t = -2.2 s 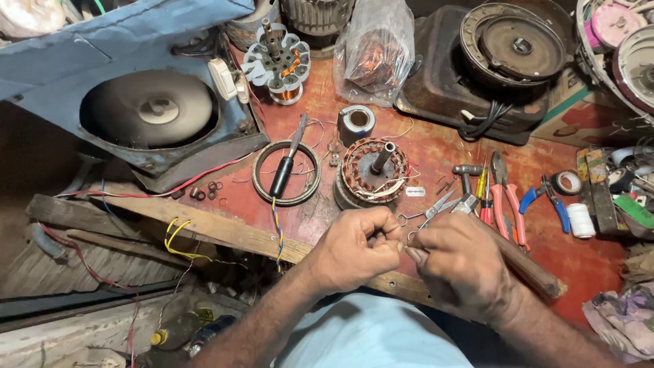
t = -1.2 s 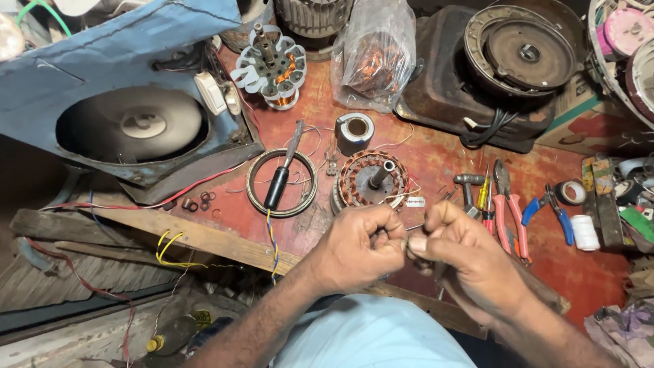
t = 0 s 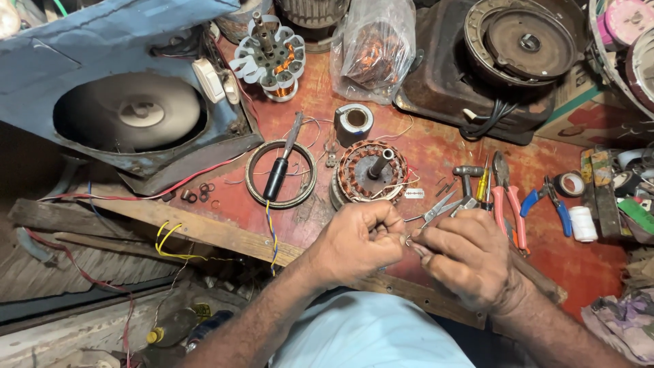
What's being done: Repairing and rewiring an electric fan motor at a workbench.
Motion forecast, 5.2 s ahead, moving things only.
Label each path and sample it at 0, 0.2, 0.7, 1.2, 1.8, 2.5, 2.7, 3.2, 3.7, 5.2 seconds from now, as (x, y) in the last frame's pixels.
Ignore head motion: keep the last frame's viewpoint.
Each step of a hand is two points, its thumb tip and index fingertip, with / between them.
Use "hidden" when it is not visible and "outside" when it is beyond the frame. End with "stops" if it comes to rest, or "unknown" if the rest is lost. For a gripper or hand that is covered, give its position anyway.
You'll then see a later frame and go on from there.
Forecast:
copper-wound fan stator with shaft and white leads: (372, 173) (372, 173) (372, 173) (372, 173) (372, 173) (372, 173) (372, 173) (372, 173) (372, 173) (365, 149)
short thin wire piece: (408, 240) (407, 240) (408, 248) (408, 253) (406, 250) (407, 265) (408, 268) (402, 274) (400, 260) hidden
left hand: (396, 246)/(394, 244) (401, 245)/(392, 245) (399, 253)/(395, 251) (400, 254)/(395, 253) (400, 256)/(391, 256) (397, 268)/(392, 270) (397, 269)/(393, 271) (396, 268)/(391, 269) (394, 262)/(392, 264) (371, 176)/(365, 173)
right hand: (415, 251)/(428, 257) (421, 244)/(439, 242) (417, 262)/(428, 263) (423, 262)/(433, 258) (425, 267)/(440, 242) (417, 282)/(430, 279) (416, 284)/(429, 284) (410, 281)/(420, 273) (407, 268)/(418, 268) (390, 187)/(394, 178)

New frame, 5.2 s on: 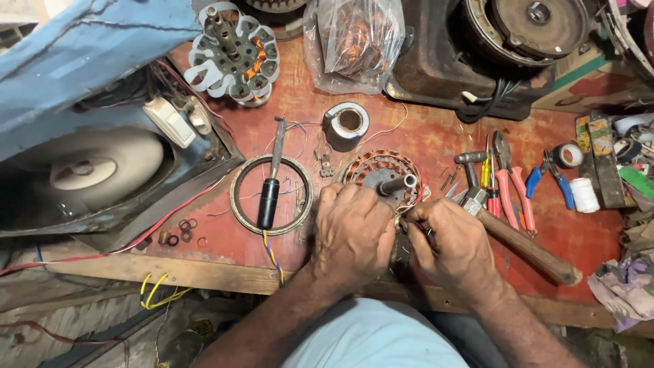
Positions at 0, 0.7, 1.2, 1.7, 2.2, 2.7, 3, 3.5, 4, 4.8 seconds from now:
left hand: (392, 222)/(385, 219) (392, 217)/(386, 221) (392, 217)/(390, 208) (398, 220)/(389, 224) (408, 222)/(402, 221) (404, 219)/(401, 217) (404, 218)/(403, 219) (398, 211)/(398, 211) (398, 211)/(397, 208) (392, 213)/(394, 209)
right hand: (411, 224)/(418, 218) (412, 221)/(431, 224) (411, 225)/(420, 216) (409, 215)/(428, 229) (409, 216)/(430, 236) (411, 218)/(431, 238) (421, 219)/(445, 233) (423, 226)/(434, 228) (421, 239)/(423, 228) (410, 218)/(417, 213)

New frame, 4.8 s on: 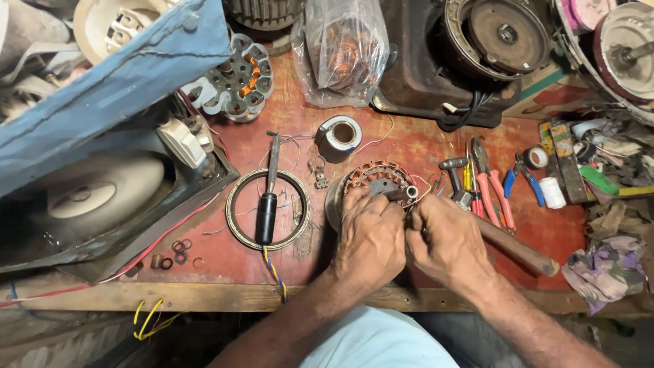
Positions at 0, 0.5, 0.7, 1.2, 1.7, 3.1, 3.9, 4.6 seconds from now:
right hand: (414, 225)/(422, 221) (412, 219)/(433, 213) (414, 217)/(432, 210) (430, 238)/(435, 232) (424, 240)/(425, 232) (414, 222)/(434, 222) (425, 238)/(432, 236) (422, 242)/(436, 239)

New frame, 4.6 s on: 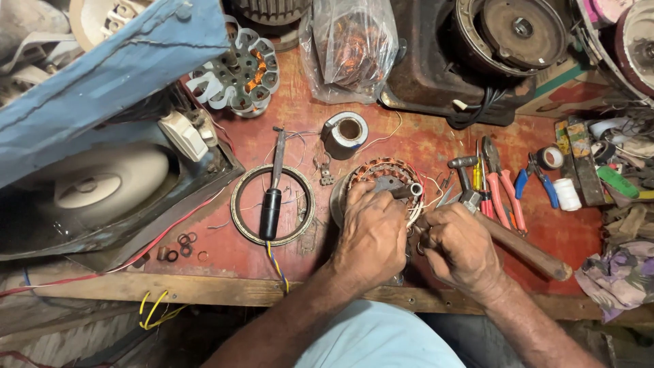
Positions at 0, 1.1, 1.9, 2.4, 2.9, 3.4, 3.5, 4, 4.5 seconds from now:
left hand: (404, 219)/(403, 216) (406, 220)/(403, 220) (404, 220)/(403, 217) (402, 223)/(403, 216) (409, 225)/(404, 219) (409, 228)/(397, 229) (405, 226)/(396, 227) (393, 217)/(391, 219) (400, 220)/(395, 224)
right hand: (426, 243)/(440, 240) (426, 237)/(439, 238) (422, 223)/(445, 221) (418, 231)/(425, 213) (423, 235)/(427, 218) (426, 232)/(446, 236) (424, 228)/(445, 233) (419, 231)/(428, 223) (418, 230)/(435, 240)

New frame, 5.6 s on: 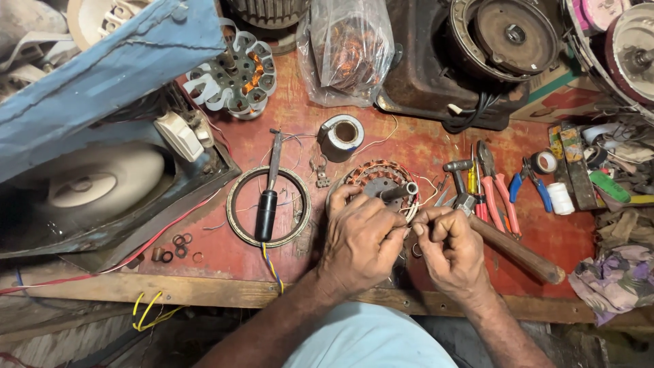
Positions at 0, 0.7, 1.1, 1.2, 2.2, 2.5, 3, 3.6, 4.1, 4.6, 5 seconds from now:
right hand: (420, 226)/(441, 238) (414, 228)/(434, 230) (415, 228)/(428, 225) (416, 229)/(425, 226) (426, 232)/(432, 228) (427, 229)/(431, 224) (427, 234)/(428, 224) (417, 233)/(425, 228) (413, 234)/(422, 232) (414, 222)/(425, 224) (414, 215)/(430, 213)

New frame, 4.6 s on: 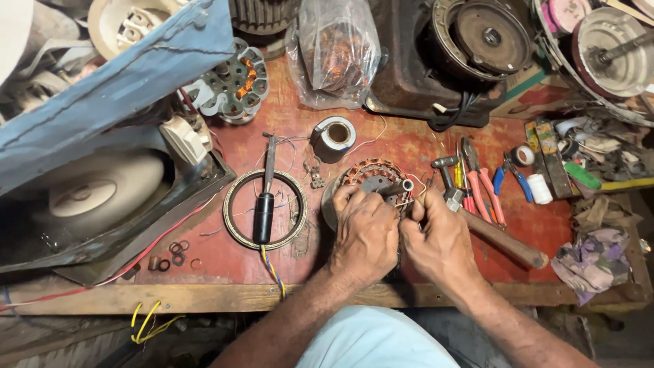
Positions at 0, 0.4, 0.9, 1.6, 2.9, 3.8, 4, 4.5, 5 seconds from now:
right hand: (410, 217)/(421, 219) (408, 211)/(424, 208) (409, 212)/(423, 215) (410, 230)/(415, 225) (412, 214)/(423, 210) (420, 206)/(442, 203) (427, 227)/(433, 227) (427, 227)/(426, 221) (433, 231)/(432, 221)

